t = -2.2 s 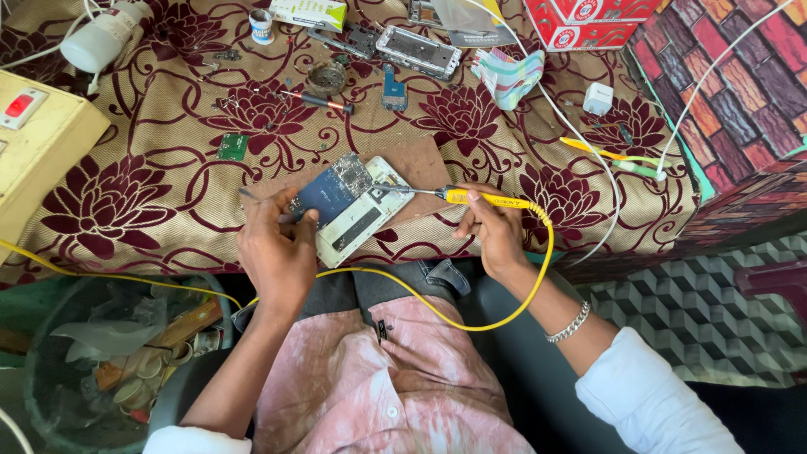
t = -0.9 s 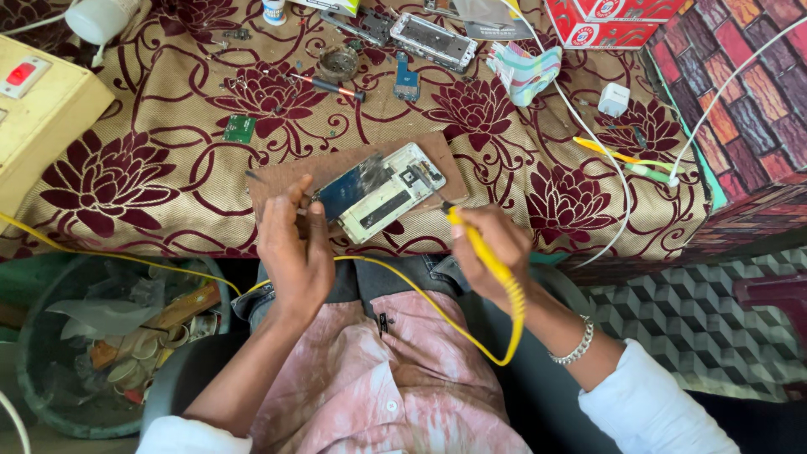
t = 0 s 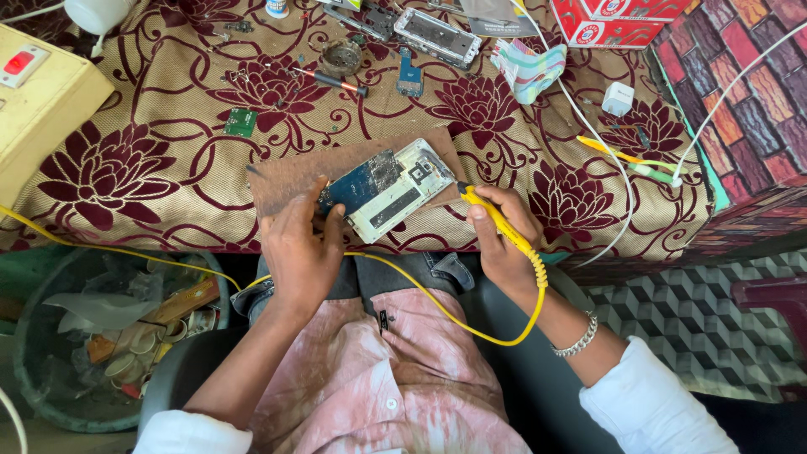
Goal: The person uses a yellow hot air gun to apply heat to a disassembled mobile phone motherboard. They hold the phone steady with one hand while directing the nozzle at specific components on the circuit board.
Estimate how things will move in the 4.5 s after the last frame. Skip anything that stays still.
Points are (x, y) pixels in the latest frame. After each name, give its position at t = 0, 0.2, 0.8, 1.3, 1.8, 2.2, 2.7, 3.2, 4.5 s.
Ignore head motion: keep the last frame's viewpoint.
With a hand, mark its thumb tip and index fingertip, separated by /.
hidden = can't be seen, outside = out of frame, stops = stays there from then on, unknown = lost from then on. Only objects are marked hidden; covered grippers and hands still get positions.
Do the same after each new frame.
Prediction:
yellow soldering iron: (487, 211) (488, 219) (463, 232) (461, 232) (461, 230) (460, 222) (466, 221) (472, 199) (477, 199)
blue phone motherboard: (361, 184) (361, 186) (366, 181) (370, 182) (354, 184) (339, 183) (352, 195) stops
left hand: (340, 211)/(324, 180) (342, 213)/(322, 178) (362, 211)/(320, 168) (390, 245)/(341, 171) (354, 230)/(328, 177) (341, 226)/(313, 184) (324, 241)/(323, 195) (317, 228)/(324, 191) (348, 237)/(328, 193)
right hand: (476, 206)/(480, 191) (485, 216)/(483, 199) (448, 240)/(455, 211) (446, 241)/(454, 211) (446, 242)/(456, 211) (449, 227)/(450, 202) (455, 224)/(447, 202) (485, 197)/(461, 186) (493, 194)/(465, 184)

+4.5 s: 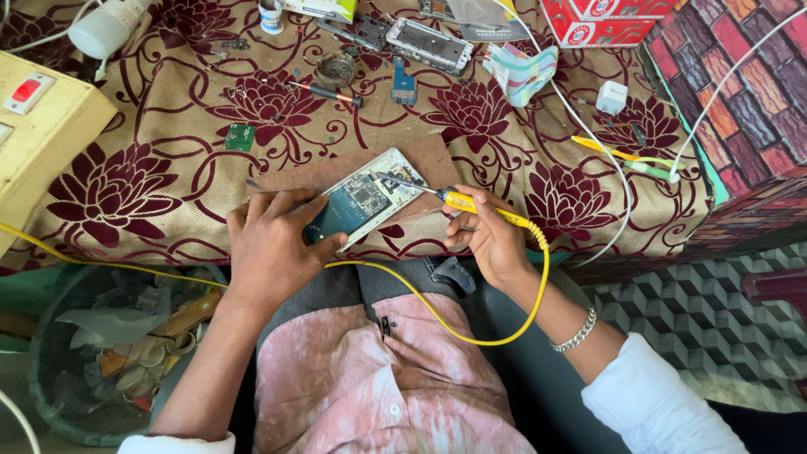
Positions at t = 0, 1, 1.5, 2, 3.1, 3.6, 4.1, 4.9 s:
yellow soldering iron: (469, 203) (465, 205) (457, 209) (467, 203) (460, 206) (458, 210) (474, 197) (454, 220)
right hand: (485, 197)/(458, 189) (485, 198)/(456, 190) (471, 203)/(446, 195) (485, 197)/(458, 187) (474, 202)/(451, 191) (464, 213)/(449, 193) (476, 202)/(466, 181) (445, 228)/(441, 203)

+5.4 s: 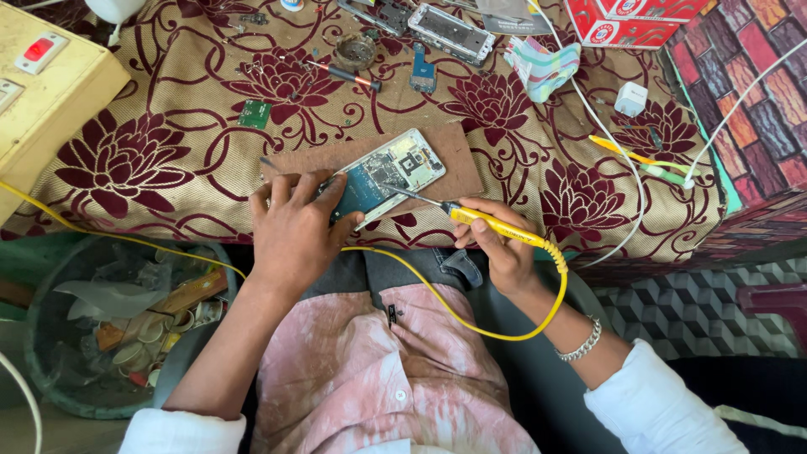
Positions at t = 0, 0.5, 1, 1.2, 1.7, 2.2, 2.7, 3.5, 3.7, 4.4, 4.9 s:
yellow soldering iron: (474, 218) (471, 218) (466, 230) (464, 237) (452, 246) (442, 254) (449, 248) (477, 220) (475, 225) (473, 233) (480, 236)
right hand: (478, 221)/(464, 202) (475, 220)/(461, 203) (461, 234)/(455, 213) (458, 238)/(451, 217) (445, 250)/(439, 230) (435, 263)/(426, 243) (448, 250)/(458, 246) (492, 210)/(467, 235) (489, 217)/(467, 241) (490, 224)/(465, 250) (497, 228)/(473, 251)

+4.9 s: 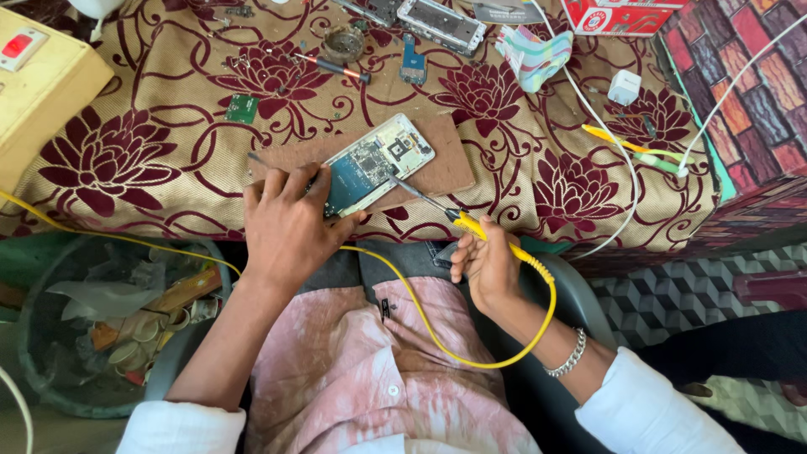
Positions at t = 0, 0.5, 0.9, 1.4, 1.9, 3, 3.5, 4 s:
yellow soldering iron: (474, 227) (466, 232) (468, 229) (464, 227) (474, 234) (455, 237) (448, 245) (451, 245)
right hand: (491, 219)/(467, 243) (484, 223)/(460, 250) (487, 220)/(459, 249) (483, 217)/(457, 245) (495, 227)/(466, 253) (444, 246)/(455, 245) (436, 256)/(457, 250) (445, 250)/(465, 256)

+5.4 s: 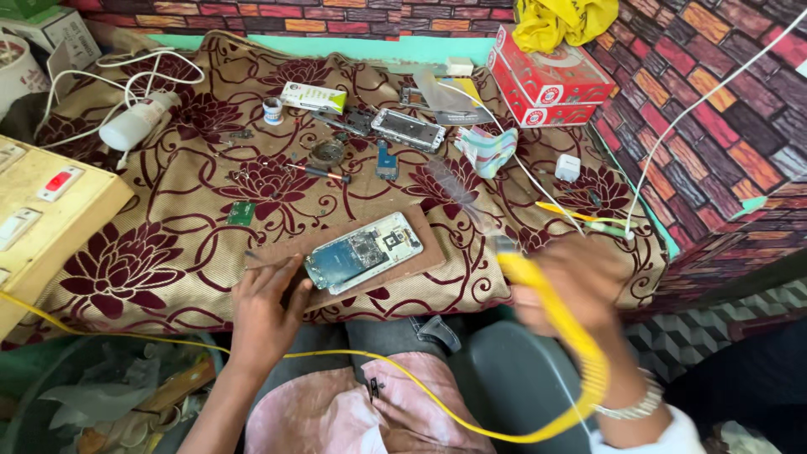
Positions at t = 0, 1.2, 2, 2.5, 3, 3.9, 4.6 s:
yellow soldering iron: (525, 274) (451, 273) (462, 259) (458, 259) (458, 255) (454, 253) (487, 257)
blue phone motherboard: (345, 259) (357, 258) (359, 261) (359, 258) (357, 259) (359, 254) (388, 260)
white disassembled phone body: (367, 252) (374, 250) (374, 255) (372, 255) (370, 253) (372, 250) (403, 256)
left hand: (308, 284)/(298, 256) (336, 293)/(311, 259) (337, 297)/(316, 257) (339, 296)/(316, 257) (335, 292)/(314, 258) (337, 289)/(316, 255) (369, 298)/(348, 264)
right hand: (527, 285)/(543, 280) (456, 273)/(437, 251) (470, 253)/(445, 251) (470, 248)/(443, 252) (480, 243)/(446, 248) (470, 245)/(444, 248) (504, 252)/(490, 281)

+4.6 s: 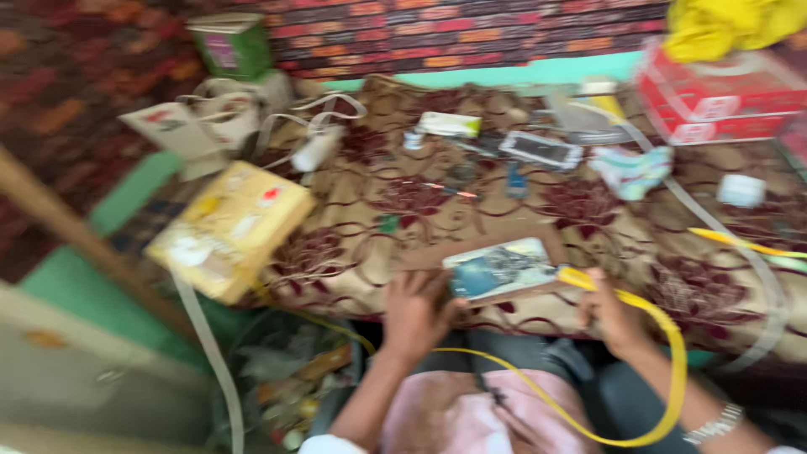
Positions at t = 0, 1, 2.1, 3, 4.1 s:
yellow soldering iron: (581, 280) hidden (538, 287) stops
blue phone motherboard: (485, 271) (595, 289) (453, 278) stops
white disassembled phone body: (499, 269) (607, 288) (466, 276) stops
left hand: (466, 304)/(448, 272) (563, 319)/(546, 284) (427, 304)/(414, 274) stops
right hand: (601, 276)/(584, 306) (652, 287)/(636, 302) (551, 282)/(534, 298) (543, 281)/(523, 279) (542, 280)/(522, 279)

